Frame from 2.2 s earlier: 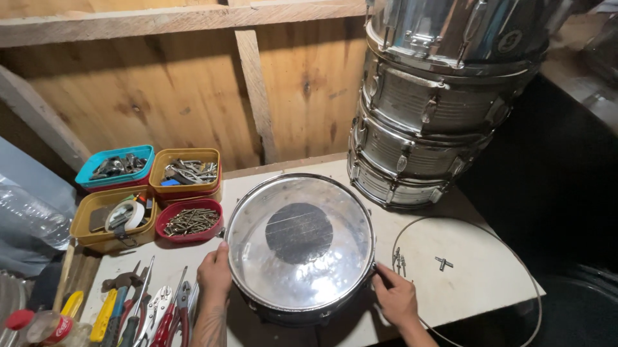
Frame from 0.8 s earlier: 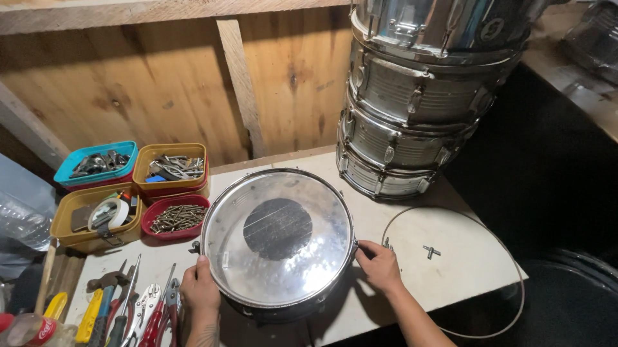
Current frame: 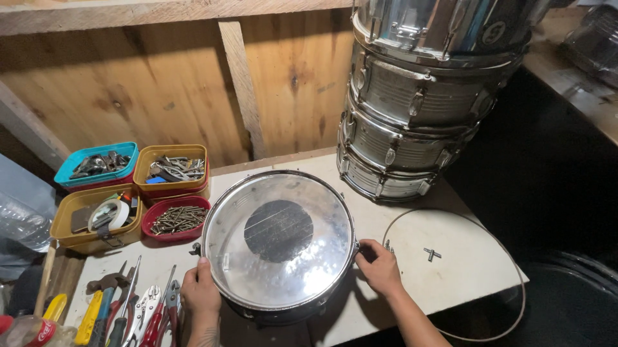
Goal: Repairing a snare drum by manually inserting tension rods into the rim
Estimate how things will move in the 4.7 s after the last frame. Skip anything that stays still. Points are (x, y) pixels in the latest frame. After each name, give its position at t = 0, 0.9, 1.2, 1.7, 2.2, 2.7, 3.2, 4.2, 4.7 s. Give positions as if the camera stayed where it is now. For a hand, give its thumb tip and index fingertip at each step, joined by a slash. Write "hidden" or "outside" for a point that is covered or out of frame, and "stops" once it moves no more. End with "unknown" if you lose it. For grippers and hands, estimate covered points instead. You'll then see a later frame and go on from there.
snare drum with black-dotted head: (279, 243) (279, 243) (279, 243) (276, 244) (276, 243) (279, 241) (293, 229) stops
metal tension rod: (358, 246) (359, 247) (358, 247) (381, 235) stops
metal tension rod: hidden hidden hidden hidden (396, 253) (394, 260) (360, 261) (356, 261) (354, 262)
left hand: (203, 260)/(209, 270) (203, 259)/(209, 270) (203, 260)/(208, 270) (202, 260)/(206, 272) (201, 259)/(205, 272) (203, 255)/(207, 268) (230, 253)/(233, 260) stops
right hand: (358, 254)/(358, 245) (356, 254)/(358, 246) (356, 254)/(358, 246) (409, 243)/(408, 242) (401, 257)/(398, 251) (398, 270)/(392, 262) (362, 266)/(360, 261) (353, 269)/(357, 257) (356, 273)/(353, 267)

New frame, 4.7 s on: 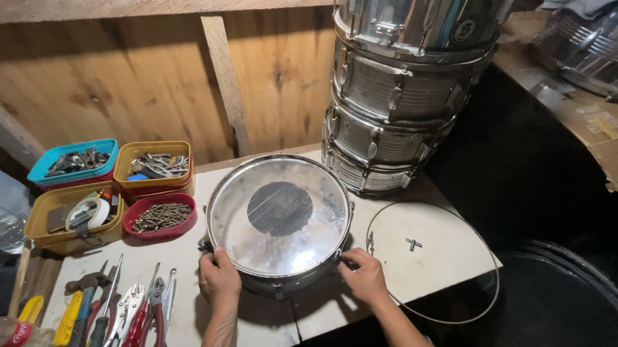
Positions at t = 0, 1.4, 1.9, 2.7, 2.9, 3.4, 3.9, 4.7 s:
snare drum with black-dotted head: (279, 222) (278, 222) (279, 222) (265, 224) (269, 224) (276, 223) stops
metal tension rod: (339, 254) (339, 255) (339, 254) (336, 244) (342, 234) (351, 227) stops
left hand: (217, 249)/(220, 257) (216, 250)/(219, 257) (217, 249)/(219, 257) (216, 263)/(214, 271) (232, 267)/(226, 277) (249, 275)/(243, 286) (249, 274)/(243, 286) (214, 210)/(201, 223)
right hand: (341, 264)/(339, 258) (339, 264)/(339, 255) (338, 264)/(337, 257) (336, 251)/(336, 244) (342, 242)/(341, 237) (351, 235)/(350, 231) stops

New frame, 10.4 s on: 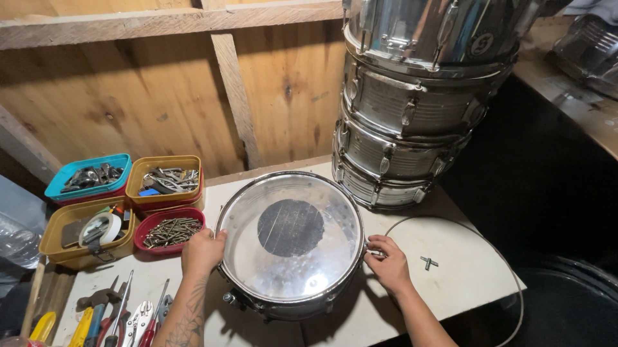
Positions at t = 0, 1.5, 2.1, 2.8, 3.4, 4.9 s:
snare drum with black-dotted head: (291, 241) (287, 242) (275, 253) (284, 251) stops
metal tension rod: (368, 246) (378, 231) stops
metal tension rod: hidden (385, 267) (404, 254) (366, 251) (365, 256) (363, 258)
left hand: (224, 231)/(215, 247) (217, 233)/(214, 242) (204, 281)/(206, 298) (225, 289)/(230, 309) (227, 289)/(232, 310) (228, 287)/(229, 316)
right hand: (368, 253)/(366, 248) (387, 269)/(392, 266) (407, 265)/(404, 264) (364, 257)/(365, 253) (368, 261)/(366, 253) (364, 267)/(359, 261)

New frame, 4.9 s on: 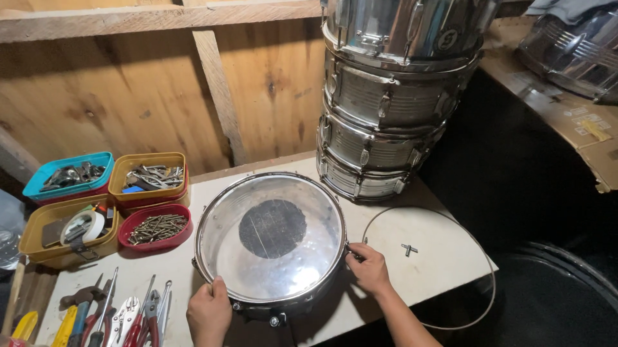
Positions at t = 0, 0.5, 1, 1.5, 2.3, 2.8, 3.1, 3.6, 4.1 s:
left hand: (216, 278)/(218, 307) (216, 276)/(213, 307) (190, 234)/(187, 239) (194, 231)/(195, 239) (200, 230)/(195, 241) stops

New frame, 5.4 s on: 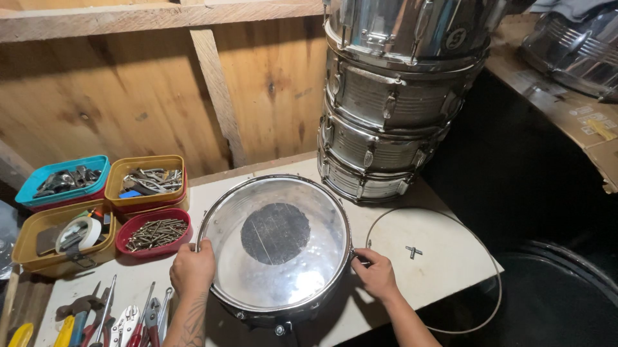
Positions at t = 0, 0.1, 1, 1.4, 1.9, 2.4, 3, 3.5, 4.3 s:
snare drum with black-dotted head: (275, 248) (275, 247) (275, 247) (275, 247) (274, 248) (275, 248) (267, 233) stops
metal tension rod: (352, 252) (352, 251) (353, 251) (354, 252) (345, 200) stops
metal tension rod: (369, 244) (369, 244) (369, 244) (369, 244) (369, 244) (377, 246) (390, 250) (349, 239) (349, 229)
left hand: (204, 239)/(197, 247) (204, 239)/(197, 247) (204, 239)/(196, 247) (205, 240)/(197, 247) (205, 240)/(197, 247) (199, 242)/(198, 247) (200, 257)/(189, 262) (219, 276)/(208, 279) (221, 277)/(208, 280)
right hand: (354, 260)/(353, 252) (353, 261)/(353, 254) (353, 259)/(348, 253) (354, 259)/(352, 254) (396, 245)/(396, 242) (379, 251)/(380, 252) (392, 257)/(392, 255) (351, 244)/(352, 239) (350, 236)/(350, 230)

